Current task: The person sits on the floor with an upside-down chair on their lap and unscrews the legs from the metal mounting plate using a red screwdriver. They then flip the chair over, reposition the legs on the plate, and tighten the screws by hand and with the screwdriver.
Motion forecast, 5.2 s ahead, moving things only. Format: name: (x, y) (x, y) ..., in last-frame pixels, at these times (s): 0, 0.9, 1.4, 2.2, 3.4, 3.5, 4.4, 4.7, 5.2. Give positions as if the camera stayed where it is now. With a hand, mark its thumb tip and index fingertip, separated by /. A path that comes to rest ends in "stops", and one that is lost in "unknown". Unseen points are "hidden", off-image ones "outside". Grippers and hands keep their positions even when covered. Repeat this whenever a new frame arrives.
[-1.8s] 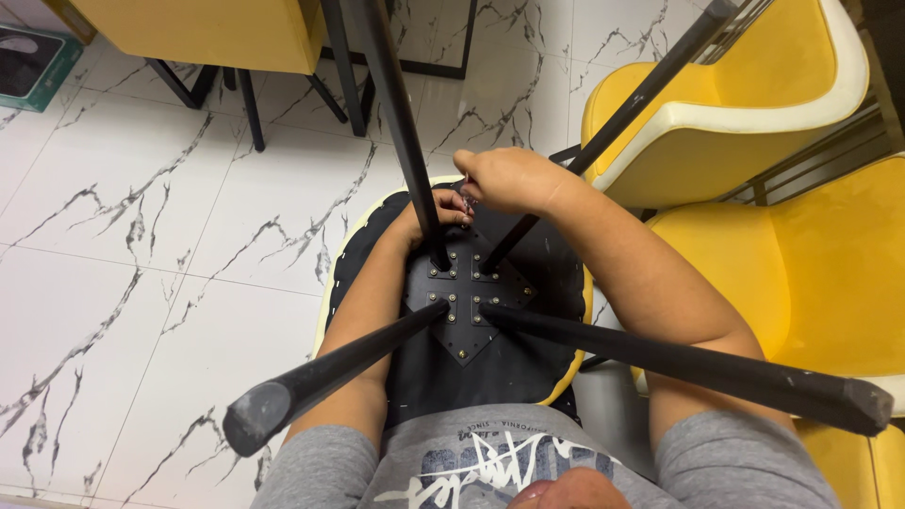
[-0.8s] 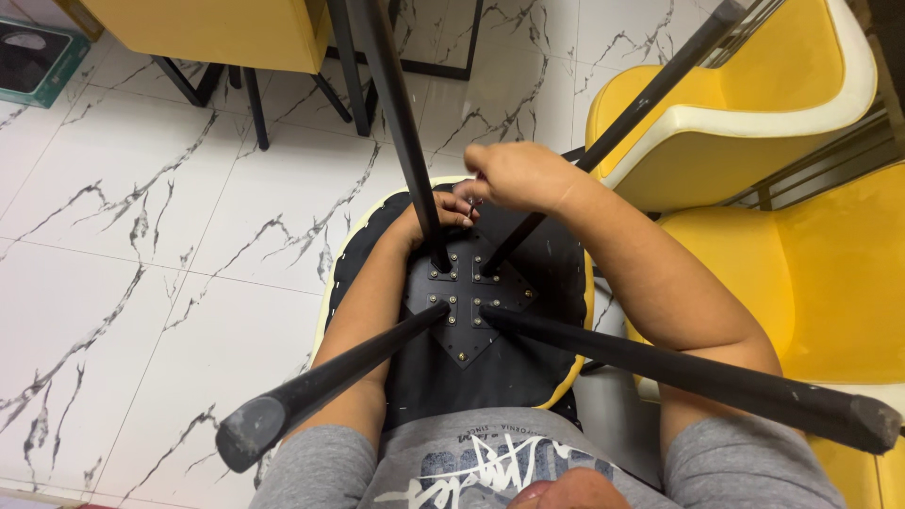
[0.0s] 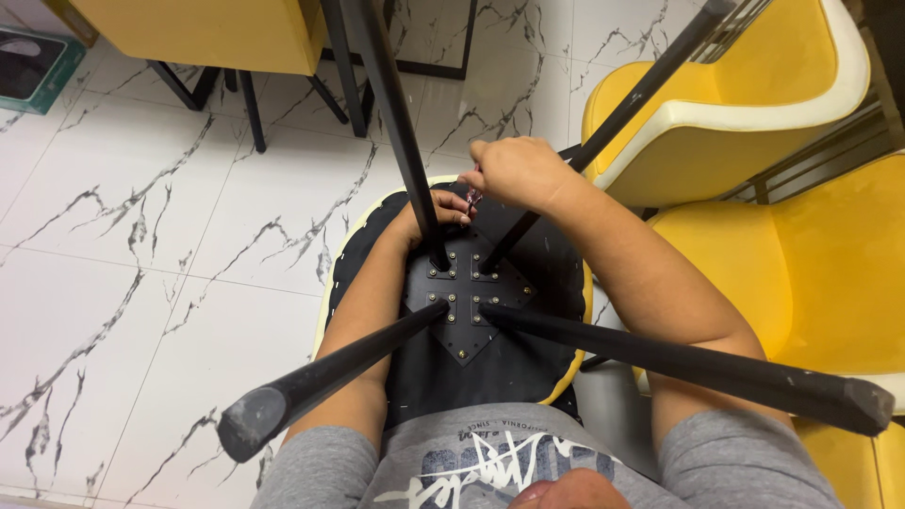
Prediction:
red-handled screwdriver: (474, 195) (472, 198) (469, 202) (512, 173) (524, 191) (534, 194) (411, 247) stops
left hand: (464, 220)/(470, 210) (466, 223)/(471, 209) (467, 223)/(467, 213) (457, 230)/(469, 218) (466, 229)/(467, 221) (467, 228)/(467, 219) (379, 270)/(389, 263) (390, 273)/(404, 260) (400, 274)/(406, 264)
right hand: (463, 181)/(485, 167) (481, 197)/(472, 188) (469, 197)/(474, 180) (531, 183)/(530, 164) (545, 204)/(550, 191) (556, 207)/(564, 191) (399, 263)/(405, 240) (400, 260)/(404, 238) (397, 255)/(404, 235)

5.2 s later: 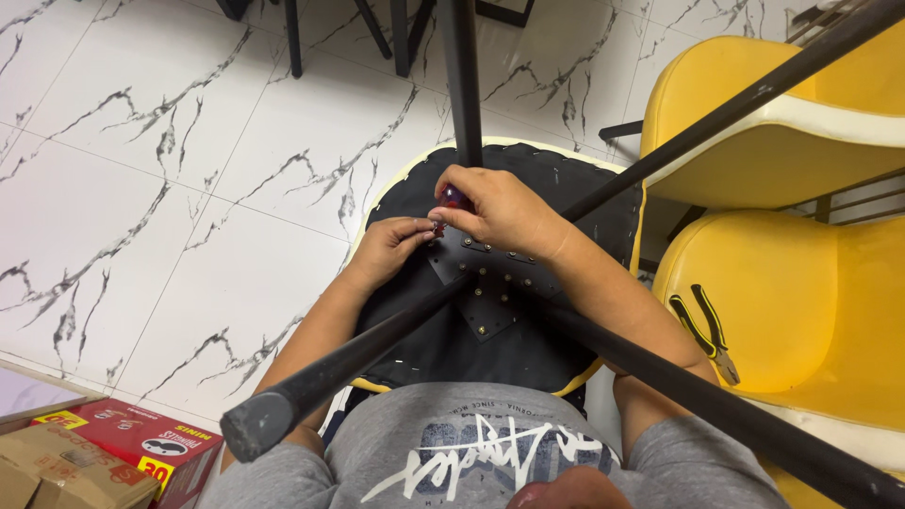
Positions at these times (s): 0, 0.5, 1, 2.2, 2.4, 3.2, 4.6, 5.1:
left hand: (430, 236)/(436, 226) (431, 238)/(439, 226) (432, 235)/(438, 222) (449, 231)/(449, 219) (447, 232)/(450, 214) (440, 219)/(446, 210) (445, 223)/(454, 216) (438, 226)/(448, 216)
right hand: (435, 216)/(444, 196) (438, 222)/(445, 200) (436, 217)/(443, 196) (455, 213)/(452, 176) (436, 222)/(450, 202) (421, 215)/(429, 204) (423, 207)/(441, 191) (426, 216)/(436, 203)

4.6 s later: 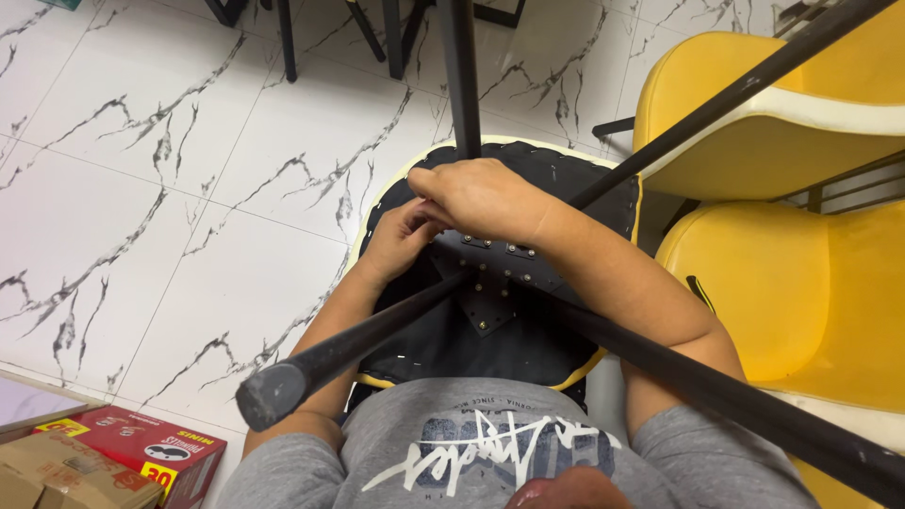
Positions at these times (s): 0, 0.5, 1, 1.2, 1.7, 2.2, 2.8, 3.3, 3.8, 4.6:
red-handled screwdriver: (428, 209) (427, 212) (436, 209) (433, 209) (440, 208) (441, 193) (441, 205) (440, 214) stops
right hand: (418, 211)/(436, 194) (422, 219)/(432, 206) (426, 210)/(447, 195) (422, 216)/(439, 200) (430, 221)/(448, 203) (431, 202)/(456, 178) (423, 224)/(449, 192) (439, 229)/(441, 212) (432, 228)/(444, 208) (430, 224)/(443, 205)

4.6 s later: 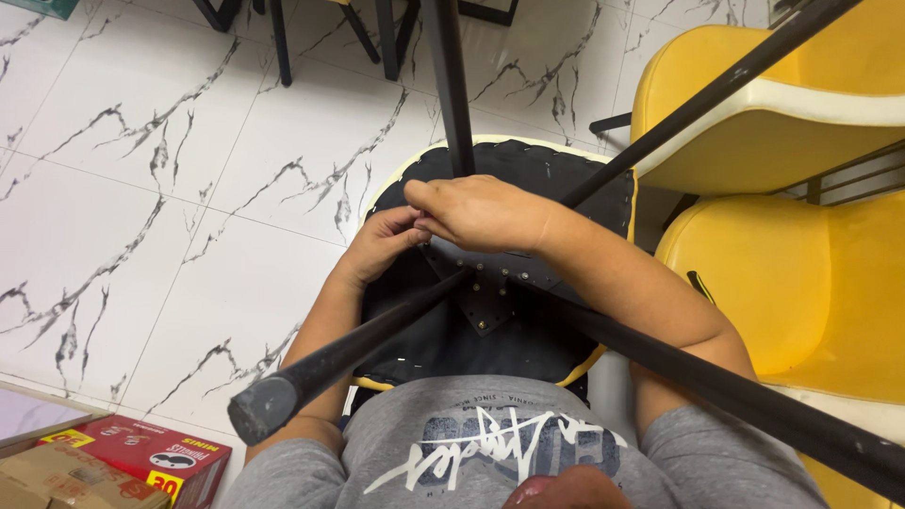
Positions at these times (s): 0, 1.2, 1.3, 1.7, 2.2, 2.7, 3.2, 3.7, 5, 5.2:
left hand: (427, 233)/(435, 223) (426, 238)/(430, 217) (427, 239)/(432, 222) (428, 233)/(429, 226) (422, 228)/(431, 222) (419, 230)/(430, 209) (421, 229)/(415, 215) (421, 231)/(422, 219) (427, 229)/(433, 222) (432, 229)/(426, 219)

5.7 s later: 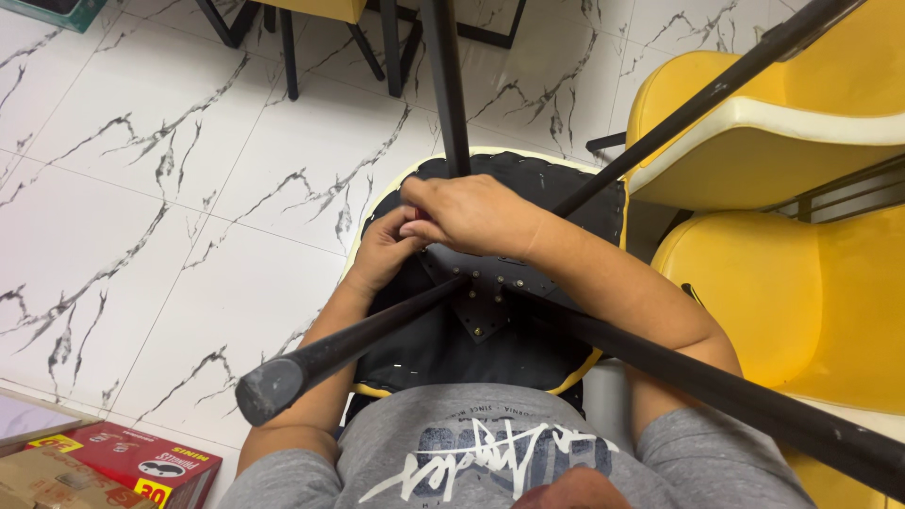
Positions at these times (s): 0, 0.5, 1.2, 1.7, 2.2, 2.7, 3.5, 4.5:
red-handled screwdriver: (420, 215) (418, 228) (418, 230) (416, 224) (419, 209) (414, 212) (411, 222) (420, 238)
right hand: (410, 228)/(419, 206) (419, 235)/(421, 221) (420, 240)/(418, 225) (418, 227)/(418, 218) (407, 220)/(423, 194) (415, 233)/(409, 197) (409, 240)/(405, 213) (424, 240)/(406, 229)

